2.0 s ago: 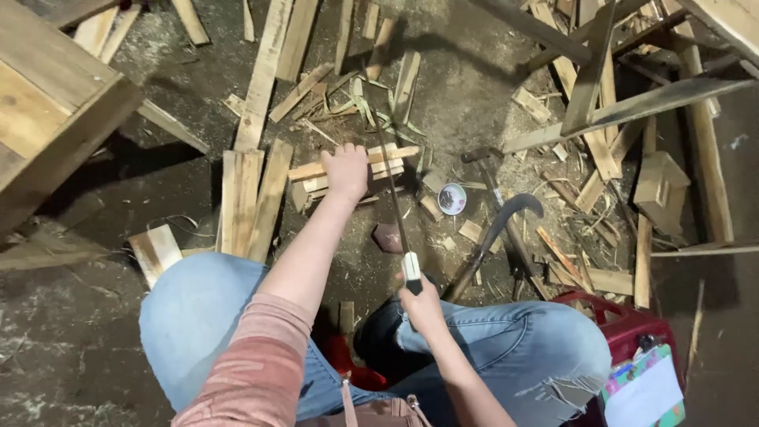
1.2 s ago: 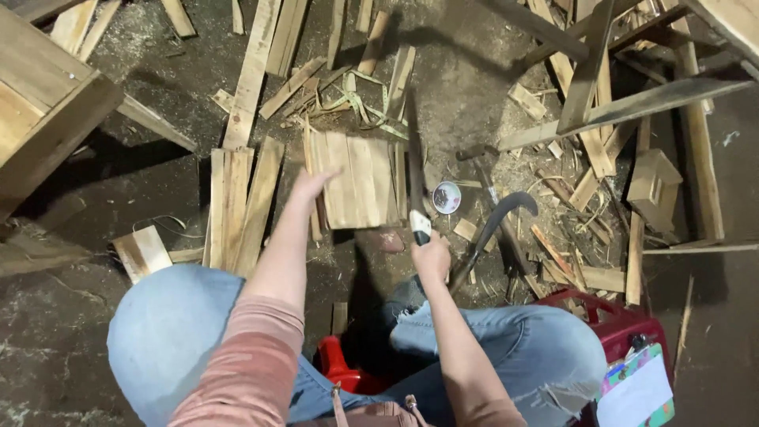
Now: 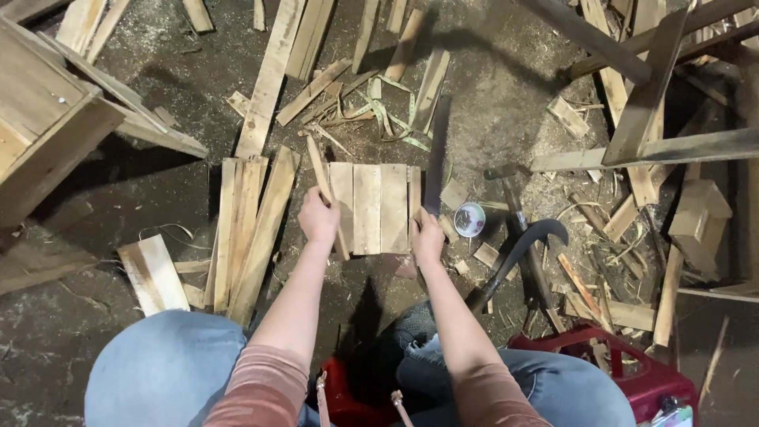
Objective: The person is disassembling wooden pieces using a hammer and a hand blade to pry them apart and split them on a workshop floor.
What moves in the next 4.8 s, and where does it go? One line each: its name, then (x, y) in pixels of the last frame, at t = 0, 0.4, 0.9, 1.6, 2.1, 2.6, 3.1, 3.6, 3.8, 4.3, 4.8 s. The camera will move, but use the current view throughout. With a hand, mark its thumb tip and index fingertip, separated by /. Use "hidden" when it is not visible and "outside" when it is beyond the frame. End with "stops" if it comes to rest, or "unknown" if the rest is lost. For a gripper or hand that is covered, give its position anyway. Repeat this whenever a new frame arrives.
hand saw with black and white handle: (435, 173) (434, 181) (437, 198) (440, 192) stops
claw hammer with long wooden handle: (525, 238) (525, 238) (525, 238) (525, 238) (525, 238) (530, 244) (572, 200) (532, 213) (500, 237) (481, 251) (475, 264)
black hooked billhook blade: (505, 267) (505, 267) (505, 267) (503, 277) (509, 302) (495, 278) stops
small slatted wooden box: (375, 209) (366, 207) (375, 193) (361, 186) (364, 184) (373, 196) stops
thin pale wooden stick: (327, 197) (299, 194) (304, 187) stops
short flat wooden slat: hidden hidden hidden (392, 199) (393, 197) (391, 212) (399, 229) (416, 226) (427, 222) (422, 221) (411, 227)
left hand: (336, 202)/(324, 194) (317, 197)/(291, 186) (351, 202)/(328, 165) (407, 224)/(403, 197) (398, 226)/(395, 197) (392, 223)/(390, 188) (389, 258)/(395, 235) (420, 246)/(414, 213) (428, 241)/(430, 211) (429, 233)/(427, 216) (412, 236)/(408, 222)
right hand: (411, 221)/(419, 208) (410, 219)/(418, 210) (425, 259)/(425, 242) (494, 276)/(498, 282) (511, 281)/(519, 292) (521, 249)/(532, 240) (548, 219)/(569, 212) (519, 250)/(528, 240) (483, 267)/(489, 267) (469, 278)/(474, 275) (462, 286)/(465, 283)

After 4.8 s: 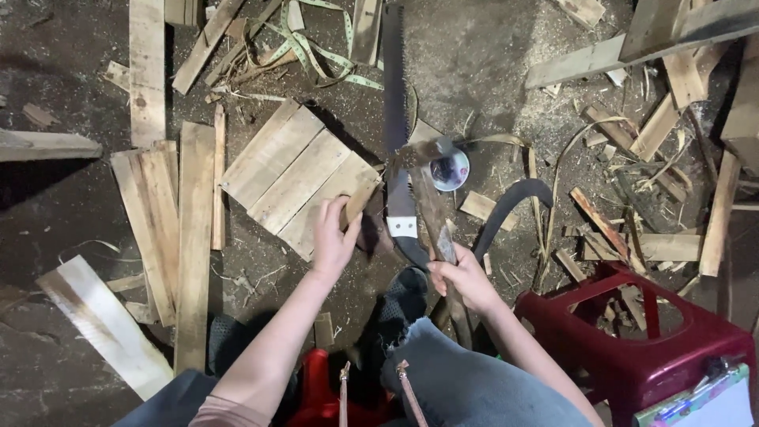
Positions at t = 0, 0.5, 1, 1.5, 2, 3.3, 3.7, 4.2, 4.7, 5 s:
claw hammer with long wooden handle: (441, 237) (423, 237) (443, 229) (439, 235) (400, 244) (408, 267) (391, 291) (381, 331) (349, 370) (360, 368)
small slatted wooden box: (299, 177) (299, 177) (299, 177) (299, 177) (299, 177) (299, 177) (299, 177) (307, 174) (302, 151) (302, 151)
short flat wooden slat: (356, 204) (339, 219) (349, 212) (346, 212) (330, 220) (273, 215) (217, 190) (239, 181) (214, 239) (277, 230)
left hand: (360, 214)/(350, 198) (347, 226)/(331, 218) (356, 225)/(338, 216) (355, 225)/(335, 215) (313, 223)/(321, 221) (291, 228)/(280, 231) (240, 198)/(220, 195) (285, 172)/(250, 151) (241, 230)/(207, 244) (301, 225)/(287, 238)
right hand: (428, 267)/(432, 263) (429, 272)/(435, 249) (444, 258)/(453, 229) (435, 265)/(443, 233) (404, 262)/(411, 234) (401, 285)/(407, 284) (388, 293)/(388, 295) (346, 283)/(350, 296) (341, 313)/(346, 315) (342, 306)/(353, 301)

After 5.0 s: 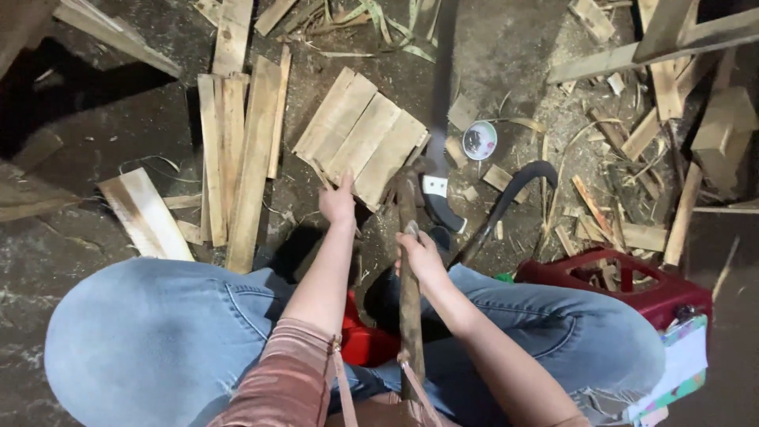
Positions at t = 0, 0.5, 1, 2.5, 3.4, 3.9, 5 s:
claw hammer with long wooden handle: (410, 285) (379, 269) (375, 273) (493, 162) (476, 169) (491, 166) (528, 192)
short flat wooden slat: (326, 176) (330, 137) (333, 136) (335, 133) (337, 118) (344, 121) (374, 100)
left hand: (351, 173)/(331, 186) (354, 137)/(325, 116) (364, 138)/(346, 115) (370, 131)/(346, 108) (352, 121)/(346, 131) (365, 123)/(340, 107) (388, 95)/(378, 94)
right hand: (395, 235)/(399, 237) (389, 218)/(386, 225) (377, 224)/(378, 229) (475, 183)/(482, 181) (435, 132)/(434, 135) (457, 135)/(461, 135) (494, 160)/(492, 155)

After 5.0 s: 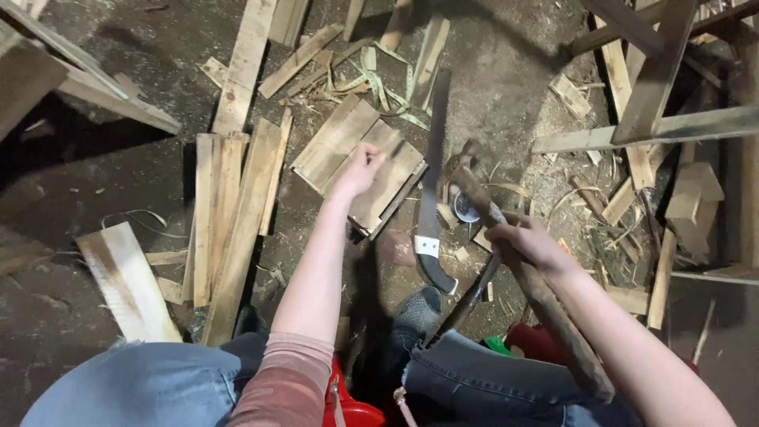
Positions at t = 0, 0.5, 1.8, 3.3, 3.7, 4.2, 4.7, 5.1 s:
claw hammer with long wooden handle: (522, 267) (506, 252) (344, 238) (365, 236) (368, 235) (391, 252) (372, 260) (387, 261)
short flat wooden slat: (370, 164) (360, 173) (298, 172) (301, 166) (305, 168) (319, 165) (317, 181) (323, 182)
left hand: (384, 160)/(374, 157) (358, 159)/(363, 161) (295, 189)/(301, 190) (300, 177)/(301, 183) (304, 183)/(308, 191) (315, 178)/(311, 175) (318, 187)/(320, 195) (322, 177)/(323, 181)
right hand: (489, 233)/(486, 227) (468, 224)/(467, 218) (326, 210)/(328, 219) (342, 208)/(341, 226) (349, 215)/(347, 223) (373, 216)/(371, 235) (357, 239)/(359, 248) (371, 248)/(377, 238)

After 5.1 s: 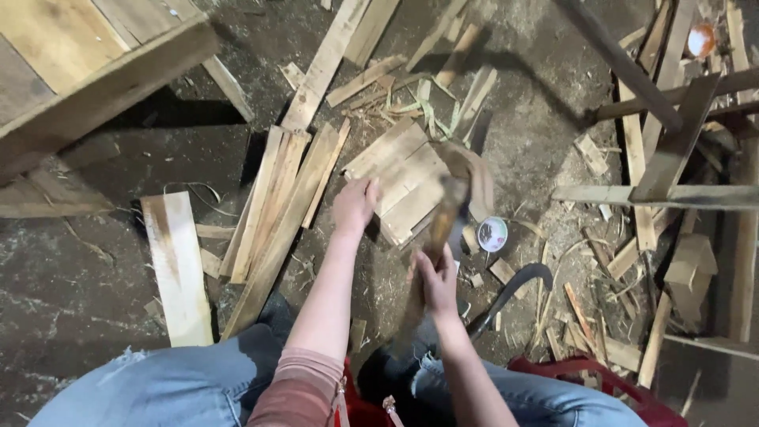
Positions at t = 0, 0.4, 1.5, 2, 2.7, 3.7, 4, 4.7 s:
claw hammer with long wooden handle: (429, 267) (429, 290) (514, 170) (455, 132) (443, 96) (472, 218) (524, 196) (469, 166)
short flat wooden slat: (379, 187) (382, 192) (377, 201) (376, 206) (376, 199) (376, 209) (369, 200) (377, 173)
left hand: (382, 182)/(377, 187) (371, 197)/(355, 197) (375, 207)/(376, 225) (376, 210)/(380, 232) (381, 211)/(380, 227) (373, 207)/(382, 226) (379, 204)/(371, 218) (393, 192)/(388, 187)
right hand: (417, 253)/(423, 245) (415, 264)/(419, 259) (452, 176)/(462, 180) (412, 163)/(418, 166) (416, 119)/(421, 118) (415, 189)/(424, 199) (466, 184)/(478, 191) (418, 201)/(425, 198)

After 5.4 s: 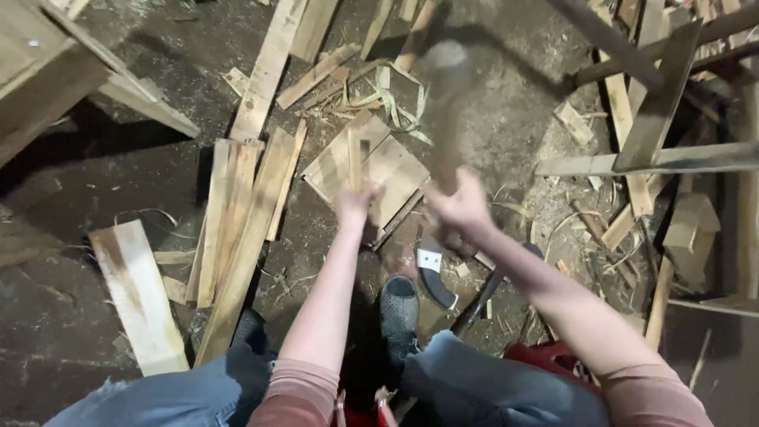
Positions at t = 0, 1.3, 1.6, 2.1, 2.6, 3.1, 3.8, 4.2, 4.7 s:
claw hammer with long wooden handle: (446, 148) (507, 189) stops
short flat wooden slat: (355, 168) (341, 176) (336, 178) (332, 181) (327, 181) (335, 185) (342, 180) (345, 181) (356, 182)
left hand: (370, 176)/(361, 184) (335, 173)/(330, 172) (332, 175)/(326, 176) (326, 175)/(320, 177) (322, 176)/(316, 176) (331, 180)/(324, 180) (338, 177)/(333, 174) (341, 175)/(334, 170) (357, 181)/(345, 171)
right hand: (413, 192)/(432, 185) (378, 181)/(378, 164) (379, 170)/(384, 170) (385, 159)/(383, 149) (379, 194)/(382, 184) (383, 193)/(387, 189) (381, 196)/(382, 195) (398, 194)/(394, 187) (389, 203)/(391, 203)

